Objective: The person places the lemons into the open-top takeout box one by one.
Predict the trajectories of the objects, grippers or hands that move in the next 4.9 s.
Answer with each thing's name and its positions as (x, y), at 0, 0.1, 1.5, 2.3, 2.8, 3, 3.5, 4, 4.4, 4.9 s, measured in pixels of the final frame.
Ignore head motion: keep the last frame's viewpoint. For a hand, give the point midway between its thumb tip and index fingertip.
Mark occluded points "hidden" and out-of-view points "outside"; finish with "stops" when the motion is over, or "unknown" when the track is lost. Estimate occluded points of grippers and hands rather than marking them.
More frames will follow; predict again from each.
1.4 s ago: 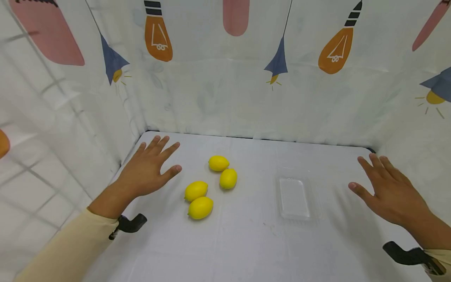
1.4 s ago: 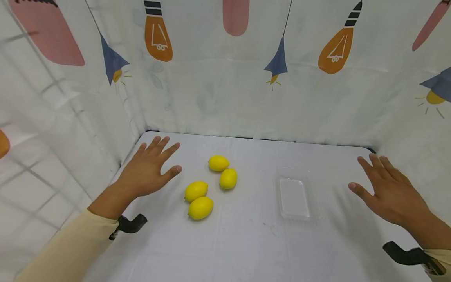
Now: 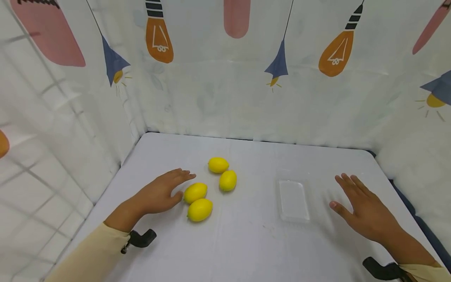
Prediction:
yellow lemon: (195, 193) (195, 193) (195, 193) (197, 192) (196, 192) (197, 192) (196, 191) (201, 184) (213, 184) (227, 188)
left hand: (180, 186) (180, 187) (184, 193) (186, 194) (188, 194) (189, 194) (188, 191) (194, 186) (206, 187) (221, 190)
right hand: (331, 192) (328, 193) (314, 206) stops

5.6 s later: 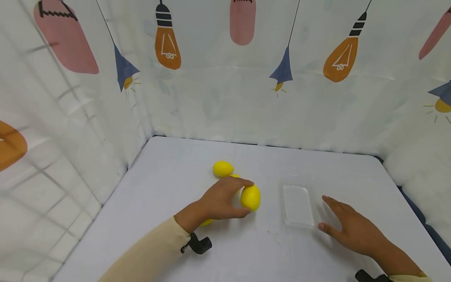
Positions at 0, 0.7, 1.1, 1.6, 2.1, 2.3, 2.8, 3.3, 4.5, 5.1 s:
yellow lemon: (251, 197) (261, 198) (268, 200) (276, 201) (284, 203) (285, 204) (292, 204) (295, 205) (305, 206) (307, 207)
left hand: (244, 199) (256, 200) (263, 201) (271, 203) (279, 204) (282, 205) (288, 205) (293, 206) (302, 208) (305, 208)

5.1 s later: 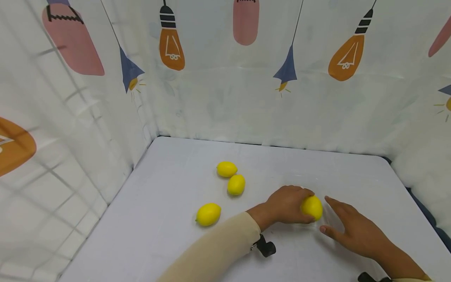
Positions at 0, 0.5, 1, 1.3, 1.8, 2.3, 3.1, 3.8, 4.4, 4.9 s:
left hand: (309, 209) (311, 212) (311, 214) (310, 213) (308, 211) (293, 207) (256, 201) (227, 203) (212, 208) (207, 214)

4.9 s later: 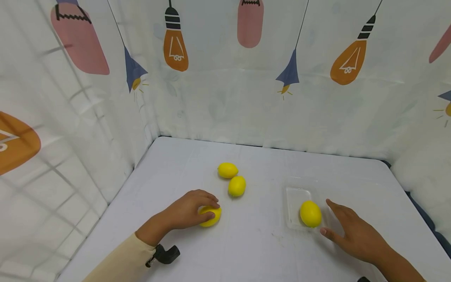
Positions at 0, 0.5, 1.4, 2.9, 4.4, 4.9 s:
yellow lemon: (209, 215) (211, 216) (214, 217) (243, 211) (277, 204) (289, 205)
left hand: (209, 215) (210, 217) (210, 222) (237, 216) (274, 208) (286, 209)

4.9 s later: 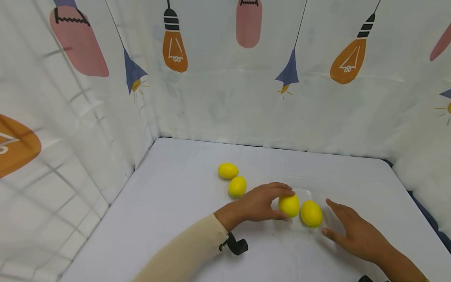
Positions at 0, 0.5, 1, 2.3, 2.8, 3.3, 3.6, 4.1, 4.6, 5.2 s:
yellow lemon: (289, 205) (296, 209) stops
left hand: (287, 209) (294, 211) (297, 214) (294, 213) (292, 215) (287, 210) (275, 205) (254, 195) (235, 190) (229, 191)

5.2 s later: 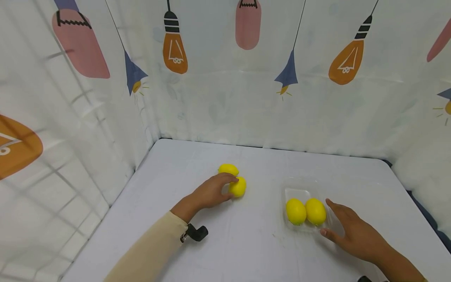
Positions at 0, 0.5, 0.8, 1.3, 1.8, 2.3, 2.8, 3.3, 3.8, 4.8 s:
yellow lemon: (238, 187) (239, 188) (240, 189) (243, 191) (253, 188) (269, 187) (282, 184) (291, 185) (298, 188) (302, 192)
left hand: (229, 191) (232, 190) (234, 191) (238, 193) (249, 190) (265, 187) (279, 185) (290, 186) (298, 188) (300, 191)

